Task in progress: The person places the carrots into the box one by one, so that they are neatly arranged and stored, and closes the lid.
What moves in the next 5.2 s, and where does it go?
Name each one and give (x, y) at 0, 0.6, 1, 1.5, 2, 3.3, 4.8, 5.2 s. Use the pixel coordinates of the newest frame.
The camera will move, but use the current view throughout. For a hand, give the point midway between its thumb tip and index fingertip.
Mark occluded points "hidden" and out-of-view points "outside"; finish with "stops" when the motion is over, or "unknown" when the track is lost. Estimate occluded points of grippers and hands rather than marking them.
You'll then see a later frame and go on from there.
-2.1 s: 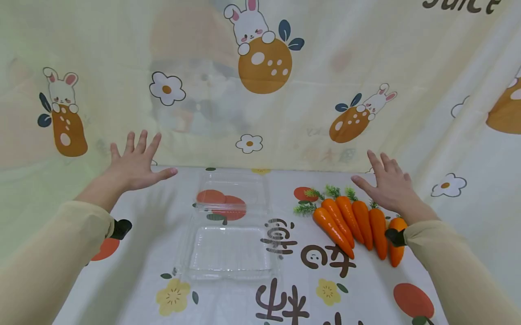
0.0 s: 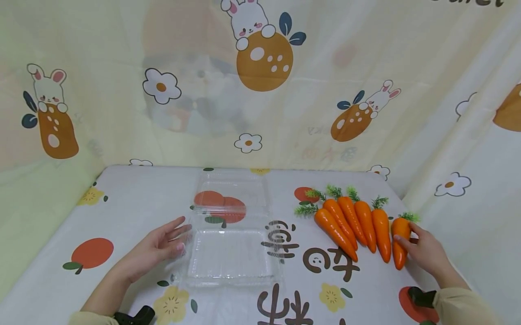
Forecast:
orange toy carrot: (401, 241) (402, 242) (404, 241) (415, 235) (403, 217) (286, 206) (236, 260) (236, 269)
right hand: (405, 226) (406, 228) (410, 229) (422, 222) (407, 204) (290, 196) (237, 253) (237, 263)

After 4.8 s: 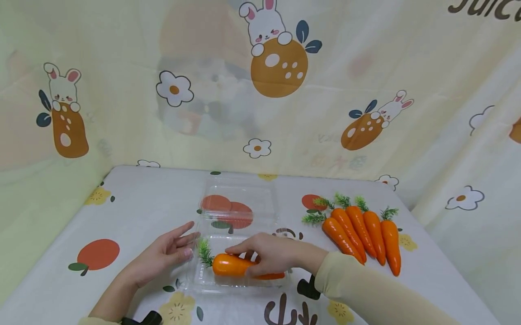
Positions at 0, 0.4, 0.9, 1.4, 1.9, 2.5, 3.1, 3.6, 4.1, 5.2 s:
right hand: (244, 260) (244, 271) (246, 271) (256, 254) (287, 230) (333, 217) (381, 213) (398, 218) (400, 225) (395, 232)

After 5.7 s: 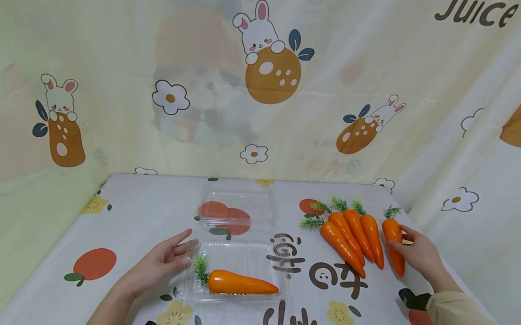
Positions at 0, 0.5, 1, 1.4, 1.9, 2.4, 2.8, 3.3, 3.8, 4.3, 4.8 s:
orange toy carrot: (395, 245) (398, 239) (381, 227) (352, 218) (317, 219) (278, 224) (257, 235) (245, 253) (242, 264) stops
right hand: (398, 231) (400, 224) (383, 214) (353, 207) (321, 210) (283, 216) (259, 228) (247, 246) (244, 258) stops

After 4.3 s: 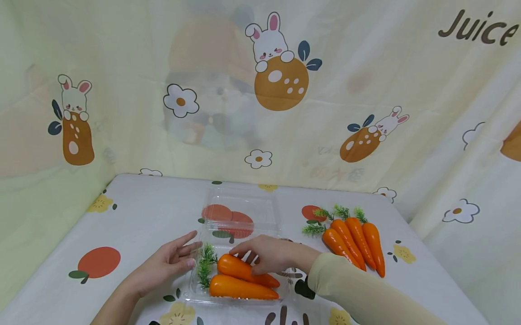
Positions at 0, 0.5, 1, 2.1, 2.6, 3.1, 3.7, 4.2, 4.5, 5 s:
right hand: (249, 263) (249, 264) (252, 264) (277, 240) (309, 226) (350, 219) (382, 221) (384, 227) (384, 230) (377, 234)

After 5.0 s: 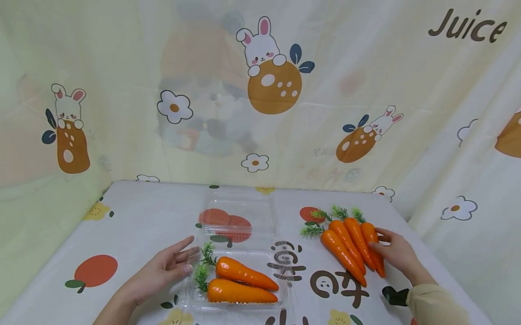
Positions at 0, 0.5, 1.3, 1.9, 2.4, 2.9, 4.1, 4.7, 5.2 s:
orange toy carrot: (373, 246) (373, 246) (384, 243) (379, 228) (347, 215) (316, 214) (261, 240) (248, 253) (247, 255)
right hand: (376, 234) (376, 234) (388, 231) (381, 217) (350, 206) (322, 208) (267, 235) (254, 247) (250, 251)

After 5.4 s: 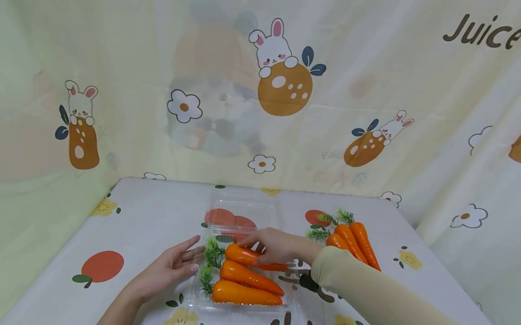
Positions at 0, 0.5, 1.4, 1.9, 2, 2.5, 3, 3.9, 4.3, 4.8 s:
right hand: (255, 253) (255, 255) (266, 245) (284, 231) (290, 227) (330, 218) (362, 219) (375, 233) (371, 237) (370, 238)

